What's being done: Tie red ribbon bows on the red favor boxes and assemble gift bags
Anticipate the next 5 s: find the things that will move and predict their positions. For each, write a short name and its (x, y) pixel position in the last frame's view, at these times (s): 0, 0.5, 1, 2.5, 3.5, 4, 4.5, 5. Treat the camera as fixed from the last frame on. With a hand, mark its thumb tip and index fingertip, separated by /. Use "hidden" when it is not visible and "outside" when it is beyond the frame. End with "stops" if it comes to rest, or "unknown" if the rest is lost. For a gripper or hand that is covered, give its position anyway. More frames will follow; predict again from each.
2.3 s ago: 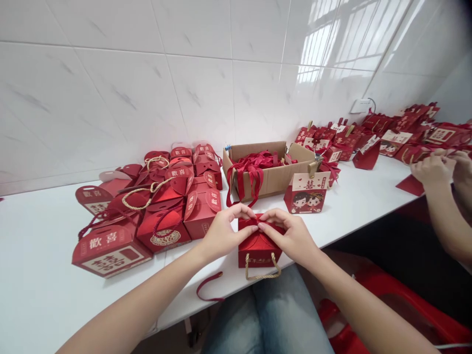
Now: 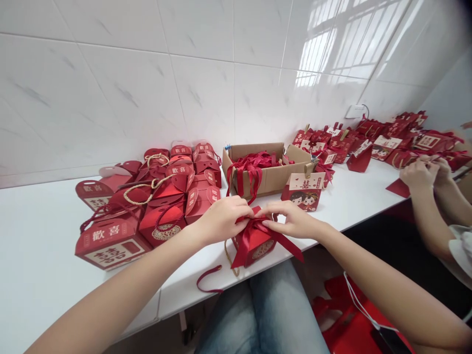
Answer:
red favor box with gold rope handles: (254, 242) (253, 238) (251, 240) (253, 247) (255, 254) (256, 254) stops
red satin ribbon: (255, 222) (251, 221) (249, 224) (261, 229) (260, 235) (262, 235) stops
left hand: (249, 218)/(253, 221) (245, 219)/(248, 220) (247, 214)/(250, 217) (259, 225)/(248, 224) (262, 237)/(243, 235) (262, 239)/(239, 231) (263, 240)/(239, 231) (265, 243)/(243, 236)
right hand: (266, 223)/(255, 219) (276, 229)/(251, 223) (274, 234)/(245, 233) (272, 229)/(273, 230) (266, 223)/(278, 225) (267, 224)/(278, 226) (268, 225)/(279, 227) (284, 235)/(274, 219)

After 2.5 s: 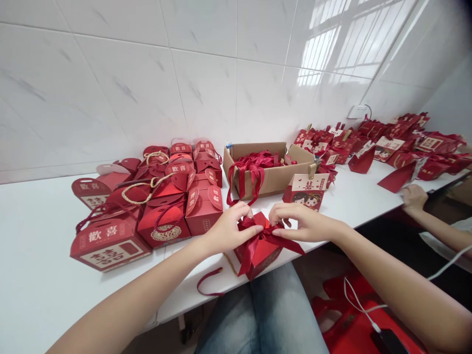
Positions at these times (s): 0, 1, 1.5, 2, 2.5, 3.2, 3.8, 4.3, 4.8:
red favor box with gold rope handles: (256, 251) (258, 257) (260, 258) (261, 259) (263, 260) (363, 227) (362, 190) stops
red satin ribbon: (264, 231) (263, 238) (266, 238) (267, 240) (267, 242) (373, 207) (366, 179) stops
red satin ribbon: hidden hidden hidden hidden hidden hidden hidden (255, 190) (270, 169)
left hand: (262, 227)/(251, 226) (265, 240)/(245, 238) (265, 242)/(241, 234) (267, 243)/(242, 234) (268, 246)/(246, 239) (263, 226)/(259, 213) (262, 225)/(261, 214) (183, 201)/(161, 208) (194, 209)/(189, 211)
right hand: (276, 232)/(277, 232) (269, 225)/(282, 227) (270, 226)/(282, 228) (271, 227)/(282, 229) (288, 238)/(277, 220) (356, 243)/(377, 220) (347, 206)/(369, 199) (258, 188)/(262, 188) (284, 169)/(285, 175)

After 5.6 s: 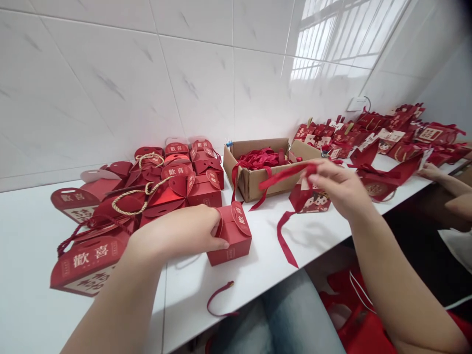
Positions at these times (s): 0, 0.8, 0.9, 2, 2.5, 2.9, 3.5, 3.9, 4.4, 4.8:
red favor box with rounded flaps: (229, 234) (241, 230) (244, 232) (242, 235) (240, 236) (240, 235) (238, 237) stops
red satin ribbon: (291, 180) (273, 216) (285, 216) (273, 224) (265, 222) (257, 201) (235, 212) (228, 213) stops
left hand: (224, 241)/(206, 245) (238, 243)/(224, 245) (240, 244)/(225, 246) (248, 222)/(240, 223) (236, 204)/(233, 211) (233, 196)/(224, 204) (219, 224)/(218, 210) (222, 223)/(217, 210) (215, 206)/(209, 216) (219, 213)/(213, 222)
right hand: (309, 183)/(304, 182) (276, 208)/(277, 209) (284, 203)/(285, 205) (264, 212)/(270, 220) (251, 208)/(251, 204) (248, 189)/(242, 191) (242, 208)/(238, 211) (231, 213)/(236, 219) (230, 217)/(235, 224) (234, 217)/(239, 225)

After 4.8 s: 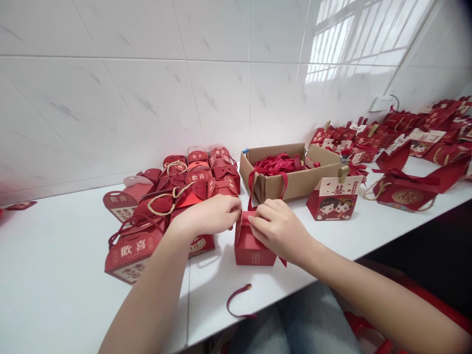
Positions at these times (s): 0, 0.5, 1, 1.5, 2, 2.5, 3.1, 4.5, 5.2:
red satin ribbon: (246, 214) (244, 215) (228, 200) (235, 210) (253, 217) (256, 219) (268, 226) (291, 198) (280, 194)
left hand: (238, 215)/(233, 223) (231, 213)/(224, 222) (181, 153)/(182, 155) (159, 149)/(153, 146) (169, 155)/(174, 160) (215, 285)/(208, 279) (195, 244)/(184, 245) (221, 150)/(219, 150) (233, 104)/(225, 108)
right hand: (253, 220)/(257, 228) (252, 220)/(252, 222) (282, 251)/(277, 212) (306, 222)/(296, 222) (310, 208)/(298, 201) (312, 207)/(304, 201) (319, 184)/(324, 164) (332, 118)/(317, 125) (289, 127)/(279, 132)

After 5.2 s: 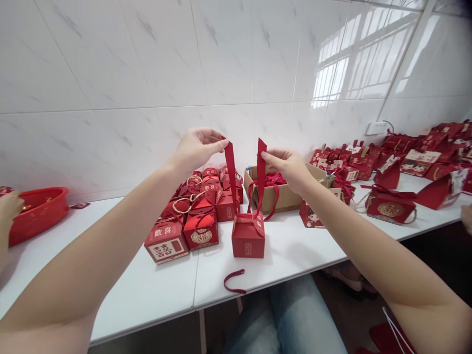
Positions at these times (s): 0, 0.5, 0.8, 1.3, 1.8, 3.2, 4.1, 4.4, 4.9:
red favor box with rounded flaps: (249, 237) (249, 237) (248, 237) (260, 238) stops
red satin ribbon: (258, 192) (256, 191) (255, 189) (259, 174) (263, 174) (270, 181) (261, 180) (259, 200) (259, 224)
left hand: (231, 143)/(227, 144) (231, 142)/(227, 143) (232, 144)/(229, 144) (254, 144)/(252, 142) (263, 145)/(263, 143) (266, 177)/(263, 179) (263, 165)/(266, 165) (229, 194)/(228, 196) (202, 242)/(206, 243)

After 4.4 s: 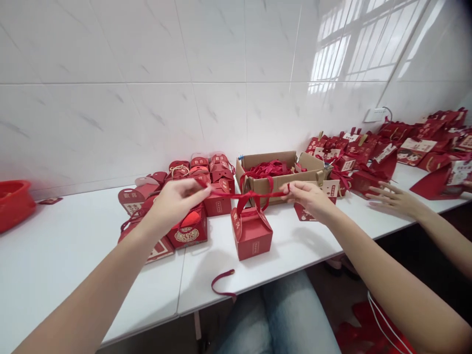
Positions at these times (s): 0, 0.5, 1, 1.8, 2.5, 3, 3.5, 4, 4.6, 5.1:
red satin ribbon: (249, 197) (250, 221) (251, 221) (266, 222) (257, 210) (255, 213) (246, 214) stops
left hand: (213, 192)/(213, 193) (185, 244)/(191, 243) (185, 248)/(181, 231) (246, 225)/(250, 225) (258, 207)/(254, 210) (241, 215)/(237, 212) (244, 209)/(231, 224) (246, 209)/(245, 207) (251, 219)/(250, 210) (250, 217)/(246, 209)
right hand: (289, 185)/(285, 193) (310, 217)/(313, 225) (324, 220)/(314, 217) (283, 227)/(278, 229) (260, 211)/(257, 207) (256, 212)/(255, 215) (253, 221)/(249, 221) (250, 220)/(246, 225) (251, 216)/(262, 210) (253, 216)/(247, 212)

